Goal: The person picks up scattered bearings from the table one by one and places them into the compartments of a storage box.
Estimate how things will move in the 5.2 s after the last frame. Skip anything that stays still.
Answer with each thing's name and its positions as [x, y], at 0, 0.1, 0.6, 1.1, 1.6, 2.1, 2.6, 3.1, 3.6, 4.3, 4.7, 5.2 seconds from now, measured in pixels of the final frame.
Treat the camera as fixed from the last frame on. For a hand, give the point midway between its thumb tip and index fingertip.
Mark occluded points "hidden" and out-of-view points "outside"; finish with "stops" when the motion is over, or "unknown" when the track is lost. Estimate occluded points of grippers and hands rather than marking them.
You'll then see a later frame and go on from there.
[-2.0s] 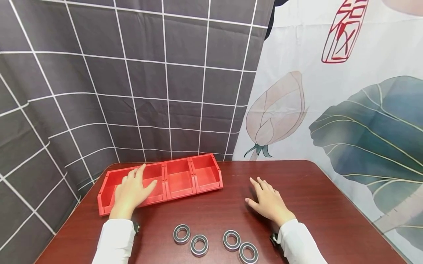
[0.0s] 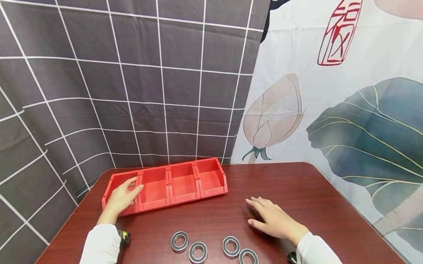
red four-compartment storage box: [167, 186] [169, 186] [177, 184] [184, 183] [191, 181] [202, 179] [209, 178] [212, 177] [214, 177] stops
left hand: [141, 183] [142, 183] [151, 181] [159, 179] [166, 176] [179, 172] [185, 171] [189, 170] [191, 170] stops

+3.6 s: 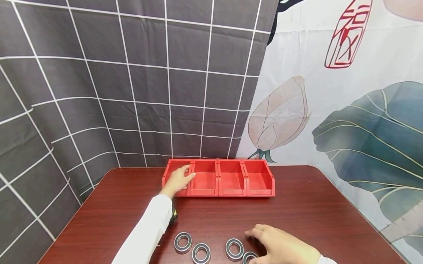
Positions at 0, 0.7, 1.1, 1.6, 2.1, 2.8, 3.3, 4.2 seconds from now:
metal ring bearing: [251, 260] [251, 260] [251, 260] [251, 261] [253, 258] [255, 246] [256, 226] [260, 194]
right hand: [249, 253] [249, 262] [250, 263] [252, 260] [252, 258] [253, 252] [254, 229] [259, 195]

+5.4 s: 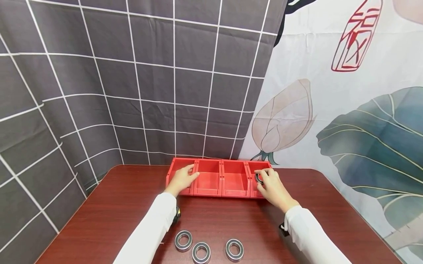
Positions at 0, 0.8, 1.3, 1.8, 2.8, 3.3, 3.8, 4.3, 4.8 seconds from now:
right hand: [260, 178] [257, 177] [256, 179] [255, 182] [255, 182] [256, 180] [258, 179] [253, 189] [246, 205]

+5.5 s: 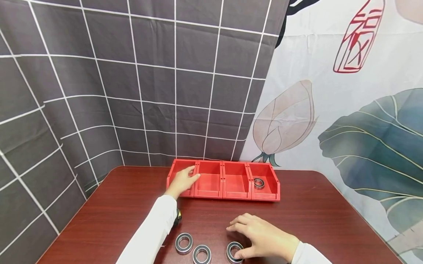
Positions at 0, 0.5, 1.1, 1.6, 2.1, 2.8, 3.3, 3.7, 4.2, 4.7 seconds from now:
metal ring bearing: [235, 252] [235, 252] [235, 253] [234, 253] [234, 253] [232, 238] [234, 215] [234, 197] [233, 185] [234, 180]
right hand: [234, 245] [231, 259] [231, 262] [229, 262] [228, 263] [228, 242] [232, 217] [232, 198] [231, 185] [231, 180]

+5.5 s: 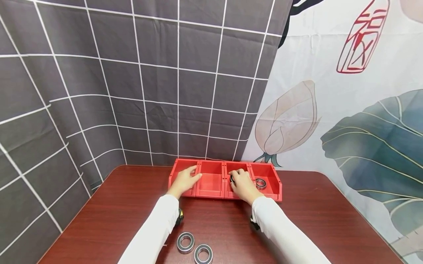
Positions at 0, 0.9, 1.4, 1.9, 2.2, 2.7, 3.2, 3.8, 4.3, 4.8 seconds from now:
right hand: [233, 179] [232, 179] [231, 181] [231, 181] [231, 182] [231, 182] [231, 182] [231, 180] [236, 170] [244, 166]

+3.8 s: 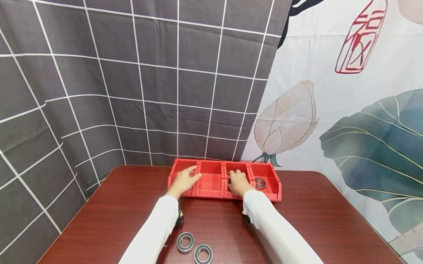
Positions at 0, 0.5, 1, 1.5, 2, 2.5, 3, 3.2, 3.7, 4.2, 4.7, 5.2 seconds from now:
left hand: [201, 171] [201, 171] [201, 171] [201, 171] [201, 170] [200, 172] [201, 175] [201, 179] [199, 186] [201, 217] [198, 237] [195, 245]
right hand: [231, 180] [236, 170] [243, 166] [251, 168] stops

